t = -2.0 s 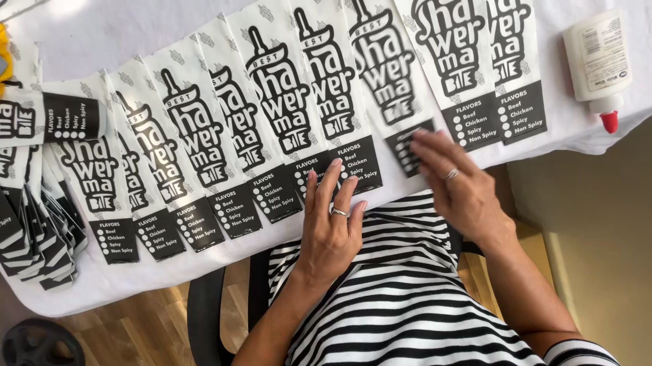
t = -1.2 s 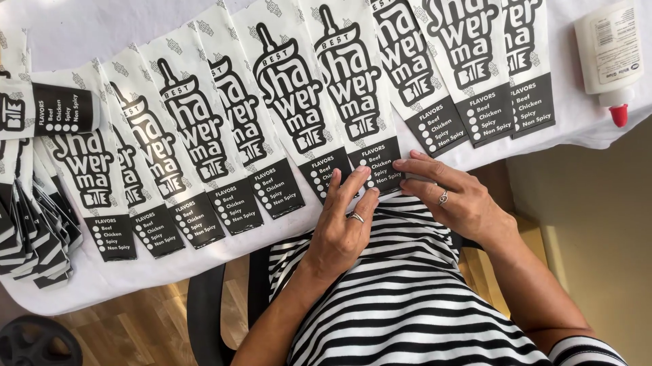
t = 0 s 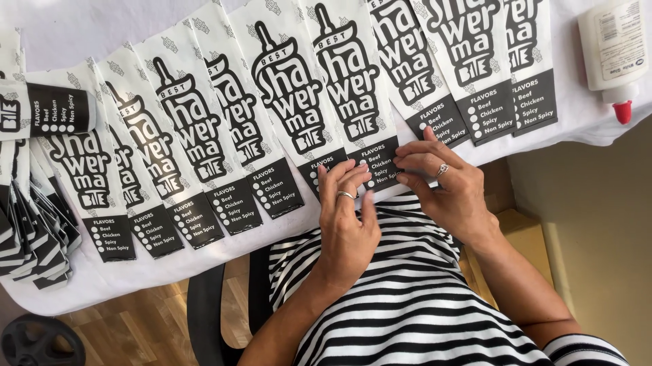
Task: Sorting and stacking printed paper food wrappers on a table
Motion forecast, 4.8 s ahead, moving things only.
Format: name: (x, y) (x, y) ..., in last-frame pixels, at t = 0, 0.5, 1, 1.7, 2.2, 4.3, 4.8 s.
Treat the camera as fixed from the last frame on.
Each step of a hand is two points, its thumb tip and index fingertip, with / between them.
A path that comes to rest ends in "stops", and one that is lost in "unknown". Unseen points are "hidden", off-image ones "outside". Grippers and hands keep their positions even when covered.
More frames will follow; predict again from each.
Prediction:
printed shawarma wrapper: (291, 96) (291, 96) (288, 102) (300, 102) (301, 100) (307, 101) (307, 101)
printed shawarma wrapper: (349, 81) (349, 82) (363, 62) (366, 66) stops
printed shawarma wrapper: (18, 112) (18, 112) (18, 112) (18, 112) (18, 112) (18, 112) (6, 99)
left hand: (373, 187)/(371, 180) (372, 189)/(374, 181) (340, 212)/(332, 197) (337, 209)/(335, 208) (335, 198)/(327, 209) (278, 189)/(278, 183) (26, 117)/outside
right hand: (394, 169)/(395, 167) (392, 173)/(392, 169) (403, 154)/(396, 139) (362, 198)/(358, 201) (356, 188)/(362, 195) unknown

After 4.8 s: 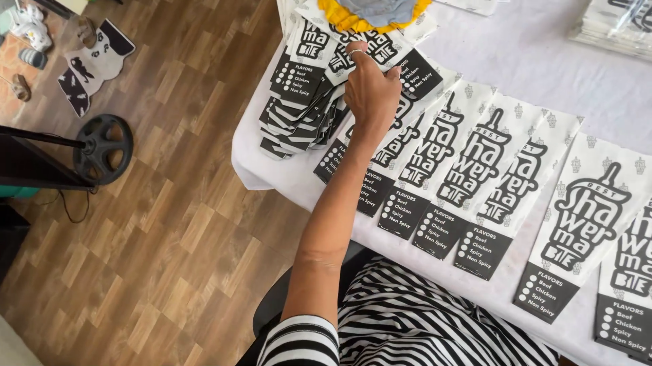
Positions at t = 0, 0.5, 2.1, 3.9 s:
black smartphone in orange case: hidden hidden (315, 33) (324, 50)
printed shawarma wrapper: (379, 47) (317, 51) (381, 40) (368, 39)
printed shawarma wrapper: (471, 5) (471, 5) (471, 5) outside
left hand: (395, 70)/(366, 51) (303, 92)/(286, 73) (380, 59)/(378, 42) (349, 40)/(289, 10)

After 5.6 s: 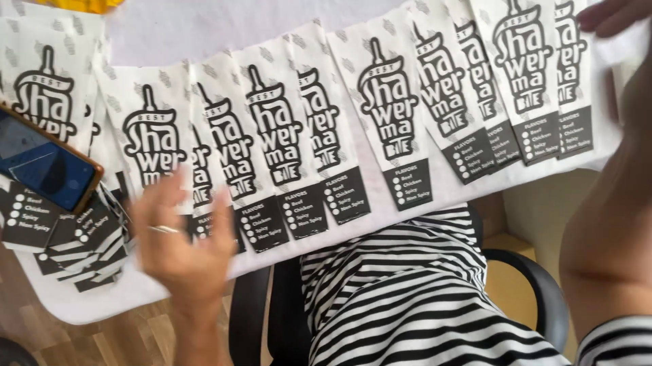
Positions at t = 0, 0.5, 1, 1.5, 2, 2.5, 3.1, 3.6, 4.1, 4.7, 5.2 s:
printed shawarma wrapper: (277, 134) (277, 134) (277, 134) (277, 134) (277, 134) (277, 134) (277, 134) (277, 134) (337, 116) (385, 112) (386, 119)
printed shawarma wrapper: (321, 122) (321, 122) (339, 133) (340, 135) (341, 136) (340, 139) (349, 142) (360, 145) (512, 81) (547, 75) (547, 75)
printed shawarma wrapper: (389, 107) (389, 107) (389, 107) (389, 107) (389, 107) (389, 107) (389, 107) (389, 107) (543, 85) (578, 74) (578, 74)
left hand: (223, 186)/(181, 174) (354, 233)/(350, 216) (361, 234)/(360, 230) (362, 228)/(356, 226) (360, 228)/(359, 234) (356, 230)/(353, 224) (361, 229)/(356, 216) (338, 239)/(342, 229) (342, 200)/(360, 168) (405, 224)/(397, 204) (402, 219)/(402, 219)
right hand: (650, 16)/(606, 37) (373, 228)/(361, 212) (388, 230)/(378, 229) (385, 225)/(383, 225) (380, 220)/(388, 225) (378, 217)/(383, 219) (385, 215)/(383, 216) (361, 233)/(356, 201) (490, 166)/(497, 119) (415, 218)/(414, 205) (429, 210)/(429, 211)

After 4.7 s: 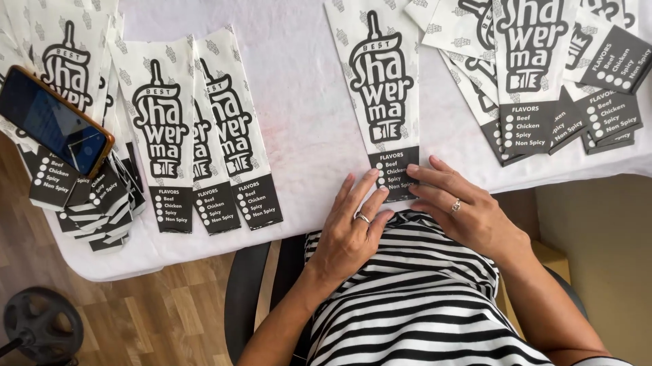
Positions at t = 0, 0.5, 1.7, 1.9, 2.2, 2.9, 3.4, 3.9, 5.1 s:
printed shawarma wrapper: (230, 126) (230, 126) (230, 126) (230, 126) (230, 126) (353, 100) (384, 90) stops
printed shawarma wrapper: (381, 89) (382, 96) (384, 91) (381, 91) (380, 96) (440, 86) (460, 79) (440, 73) (440, 73)
left hand: (396, 210)/(388, 188) (394, 205)/(394, 204) (419, 192)/(388, 171) (398, 193)/(383, 176) (391, 197)/(387, 180) (364, 180)/(388, 134) (368, 184)/(379, 161) (396, 204)/(395, 188) (392, 193)/(383, 198)
right hand: (407, 204)/(405, 189) (421, 196)/(421, 198) (414, 186)/(418, 180) (421, 182)/(418, 179) (416, 188)/(418, 182) (478, 164)/(470, 142) (481, 152)/(473, 118) (408, 202)/(408, 190) (412, 188)/(415, 185)

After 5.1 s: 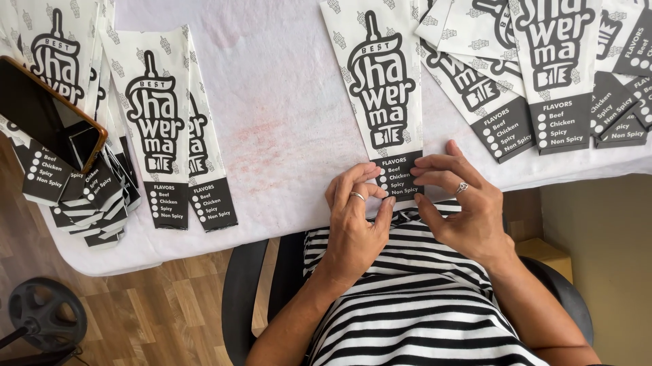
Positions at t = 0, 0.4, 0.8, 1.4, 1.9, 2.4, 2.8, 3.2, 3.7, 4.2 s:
printed shawarma wrapper: (198, 138) (198, 138) (198, 138) (198, 138) (379, 88) (386, 89) stops
printed shawarma wrapper: (381, 89) (382, 91) (382, 94) (380, 92) (482, 71) (480, 78) stops
left hand: (392, 195)/(382, 199) (384, 193)/(380, 193) (382, 200)/(378, 190) (253, 184)/(245, 165) (453, 188)/(422, 137) (403, 206)/(399, 191) (401, 205)/(402, 207) (402, 204)/(396, 202) (397, 195)/(389, 200) (398, 195)/(386, 194)
right hand: (412, 190)/(416, 187) (414, 186)/(409, 182) (419, 190)/(409, 185) (388, 203)/(381, 188) (492, 155)/(476, 143) (421, 206)/(422, 184) (425, 199)/(425, 203) (424, 197)/(422, 200) (422, 191)/(426, 196) (420, 185)/(430, 181)

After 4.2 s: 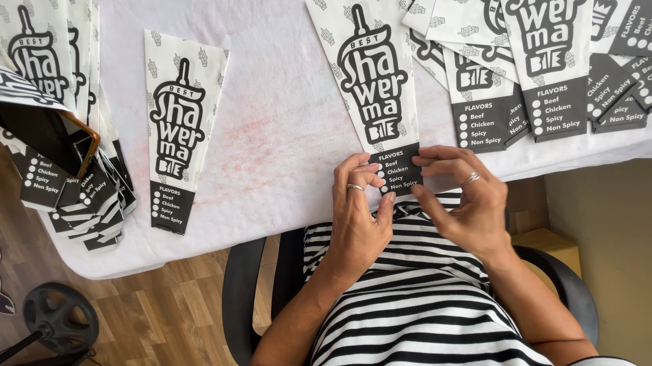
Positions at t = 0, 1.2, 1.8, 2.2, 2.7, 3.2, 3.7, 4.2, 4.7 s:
printed shawarma wrapper: (177, 124) (177, 124) (177, 124) (177, 124) (177, 124) (177, 124) (185, 109) (330, 82) (353, 70)
printed shawarma wrapper: (374, 85) (376, 85) (366, 87) (366, 87) (366, 87) (366, 87) (366, 87) (454, 70) (460, 56)
left hand: (392, 190)/(379, 190) (386, 196)/(373, 186) (337, 181)/(324, 162) outside outside outside (170, 103)/(177, 71) (362, 74)/(333, 31) (381, 192)/(378, 162)
right hand: (413, 180)/(423, 175) (400, 185)/(422, 173) (361, 109)/(361, 78) outside outside outside (359, 128)/(338, 89) (459, 130)/(439, 105) (394, 187)/(389, 165)

